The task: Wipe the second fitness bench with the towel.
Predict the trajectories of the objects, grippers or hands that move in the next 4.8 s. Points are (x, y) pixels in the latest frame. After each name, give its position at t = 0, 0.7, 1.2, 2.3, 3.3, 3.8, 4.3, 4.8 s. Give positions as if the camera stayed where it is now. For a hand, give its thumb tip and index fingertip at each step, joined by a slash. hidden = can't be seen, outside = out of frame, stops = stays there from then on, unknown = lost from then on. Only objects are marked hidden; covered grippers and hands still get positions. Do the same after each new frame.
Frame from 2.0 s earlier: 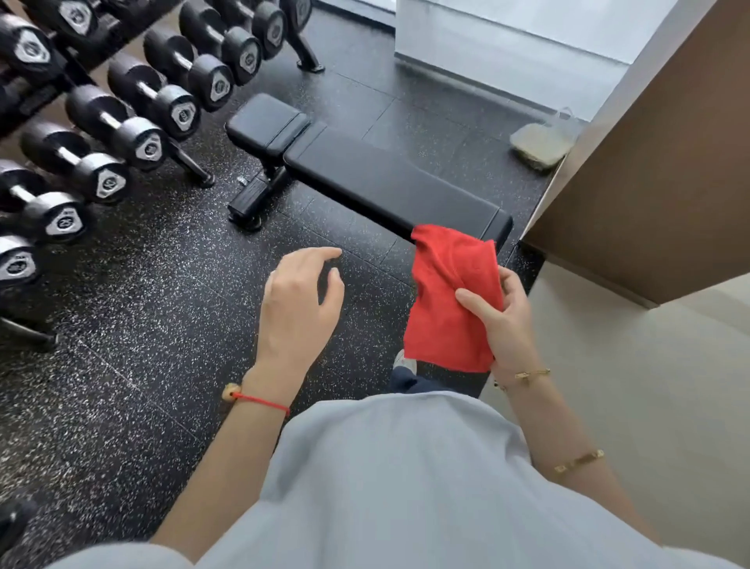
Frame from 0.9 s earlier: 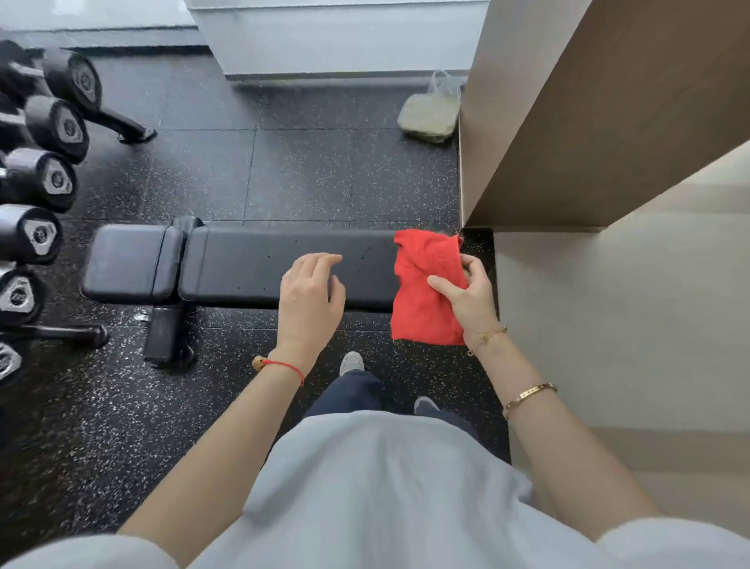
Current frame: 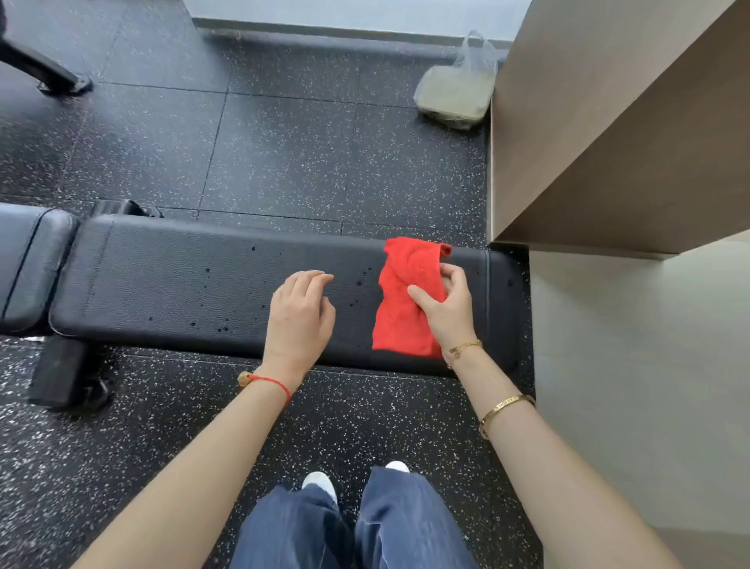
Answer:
red towel: (410, 297) (416, 307) (416, 319) (439, 295) (488, 298) (432, 334) (392, 333) (382, 307)
right hand: (410, 288)/(431, 270) (397, 308)/(402, 272) (399, 316)/(397, 285) (422, 289)/(429, 259) (472, 289)/(481, 260) (417, 330)/(414, 300) (375, 332)/(369, 302) (362, 305)/(358, 274)

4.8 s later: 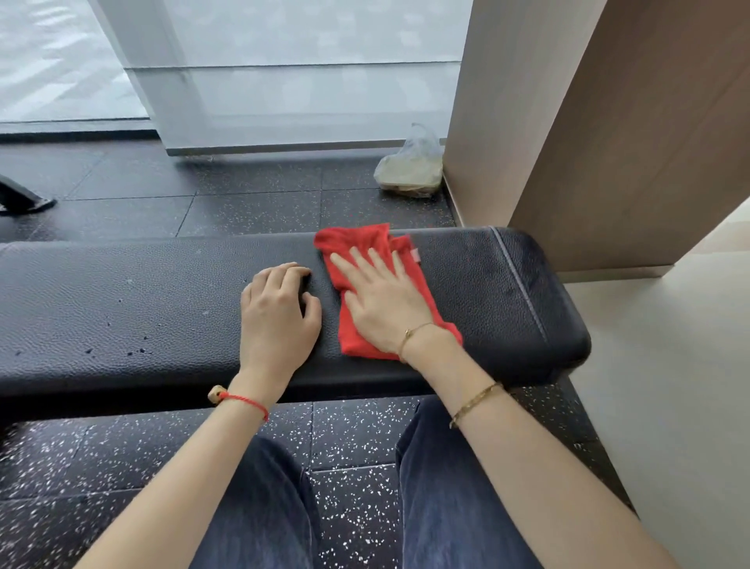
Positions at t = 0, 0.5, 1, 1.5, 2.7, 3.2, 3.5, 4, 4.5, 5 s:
red towel: (377, 291) (464, 276) (536, 289) (497, 263) (379, 275) (292, 309) (204, 287) (199, 280) (223, 273) (241, 289)
left hand: (305, 299)/(304, 276) (305, 297)/(304, 277) (304, 299)/(303, 277) (304, 299)/(302, 277) (303, 298)/(303, 275) (88, 314)/(95, 284) (44, 311)/(55, 281) (32, 313)/(50, 290) stops
right hand: (349, 289)/(338, 251) (436, 267)/(432, 232) (521, 274)/(518, 242) (472, 252)/(467, 221) (351, 274)/(339, 234) (266, 309)/(251, 267) (173, 289)/(165, 248) (164, 276)/(170, 238) (189, 266)/(199, 229) (212, 286)/(215, 246)

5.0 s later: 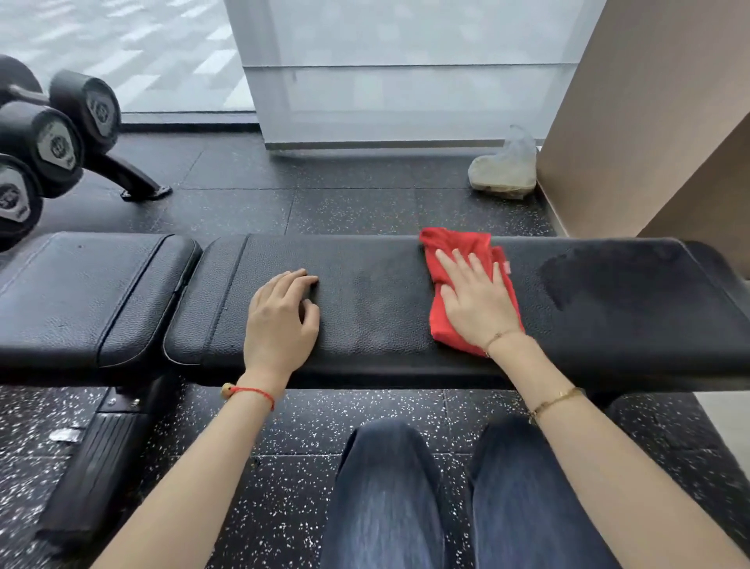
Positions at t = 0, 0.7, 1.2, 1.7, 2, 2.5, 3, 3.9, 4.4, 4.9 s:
red towel: (471, 290) (468, 277) (461, 303) (499, 318) (548, 269) (593, 299) (583, 332) (651, 268) (560, 283) (347, 289)
left hand: (308, 303)/(311, 281) (307, 304)/(312, 282) (307, 303)/(312, 282) (429, 305)/(427, 282) (448, 311)/(443, 289) (448, 312)/(443, 290) (471, 313)/(463, 291) (546, 316)/(534, 290) (499, 316)/(498, 291) (251, 318)/(252, 291)
right hand: (446, 286)/(443, 250) (441, 270)/(439, 236) (440, 298)/(431, 261) (477, 316)/(467, 278) (523, 261)/(524, 231) (569, 291)/(566, 257) (558, 326)/(551, 288) (627, 256)/(620, 229) (531, 277)/(523, 243) (315, 291)/(303, 256)

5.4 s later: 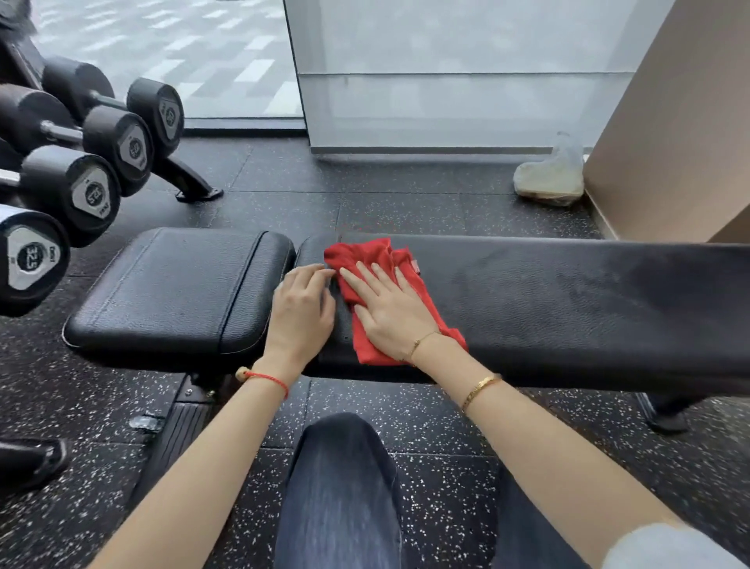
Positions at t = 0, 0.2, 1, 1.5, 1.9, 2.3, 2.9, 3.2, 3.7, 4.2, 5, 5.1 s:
red towel: (383, 300) (436, 294) (362, 282) (351, 267) (296, 293) (205, 297) (172, 292) (196, 260) (164, 291) (163, 293) (250, 275) (251, 257)
left hand: (323, 294)/(328, 277) (326, 295)/(332, 279) (294, 302)/(303, 281) (238, 313)/(245, 295) (214, 320)/(221, 302) (101, 325)/(101, 304) (108, 335)/(105, 313) (94, 337)/(97, 317) (82, 340)/(92, 325) (94, 328)/(85, 300) (161, 287)/(156, 268) (161, 288)/(156, 268)
right hand: (358, 304)/(346, 266) (414, 291)/(408, 256) (336, 278)/(333, 244) (325, 263)/(316, 232) (276, 295)/(255, 264) (180, 309)/(150, 281) (146, 305)/(114, 278) (169, 265)/(149, 239) (144, 304)/(108, 281) (139, 308)/(106, 279) (229, 282)/(210, 250) (225, 261)/(214, 231)

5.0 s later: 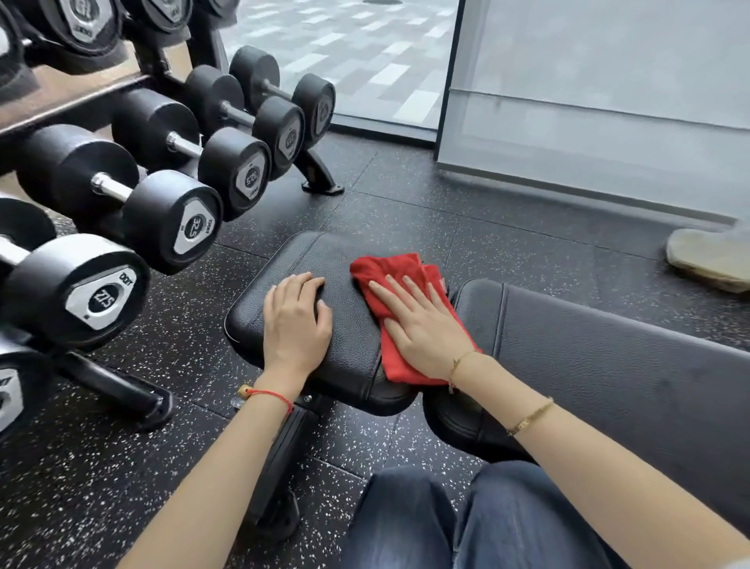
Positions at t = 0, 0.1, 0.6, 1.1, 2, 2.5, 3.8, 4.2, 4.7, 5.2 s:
red towel: (410, 317) (410, 294) (454, 355) (480, 332) (591, 384) (589, 349) (703, 404) (693, 455) (678, 435) outside
left hand: (319, 304)/(318, 282) (319, 305)/(317, 282) (319, 304)/(317, 283) (320, 305)/(318, 284) (485, 359)/(489, 334) (484, 357)/(489, 337) (539, 380)/(532, 347) (538, 380)/(532, 348) (539, 380)/(529, 347) (627, 410)/(622, 375)
right hand: (388, 319)/(376, 279) (384, 292)/(379, 257) (432, 359)/(420, 313) (451, 332)/(447, 290) (570, 378)/(566, 332) (559, 334)/(565, 298) (673, 391)/(679, 348) (660, 447)/(655, 393) (649, 425)/(646, 373) (715, 408)/(718, 363)

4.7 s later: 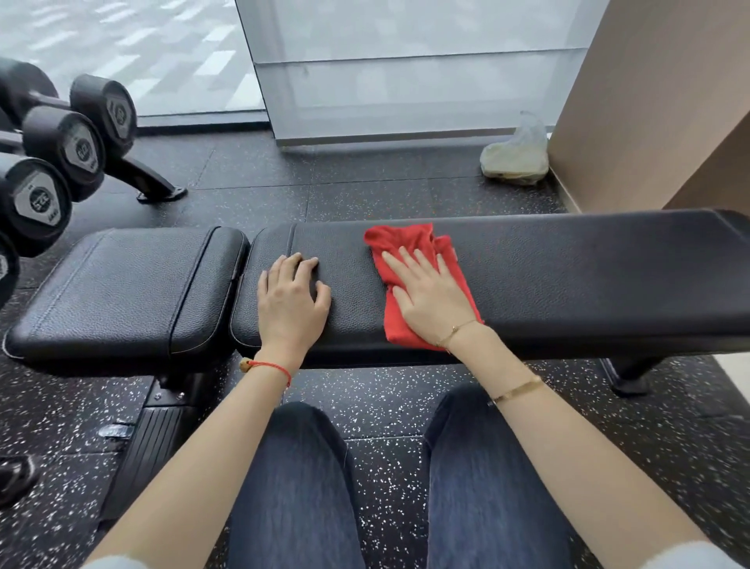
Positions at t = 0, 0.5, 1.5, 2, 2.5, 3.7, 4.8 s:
red towel: (418, 285) (470, 261) (524, 284) (570, 276) (634, 245) (633, 252) (593, 282)
left hand: (318, 284)/(310, 262) (380, 280)/(377, 257) (403, 285)/(400, 264) (486, 279)/(480, 257) (526, 280)/(515, 260) (520, 284)/(512, 261) (483, 280)/(481, 255)
right hand: (397, 286)/(389, 249) (444, 257)/(443, 225) (504, 281)/(497, 246) (550, 269)/(547, 237) (613, 235)/(614, 211) (611, 246)/(607, 216) (571, 275)/(567, 242)

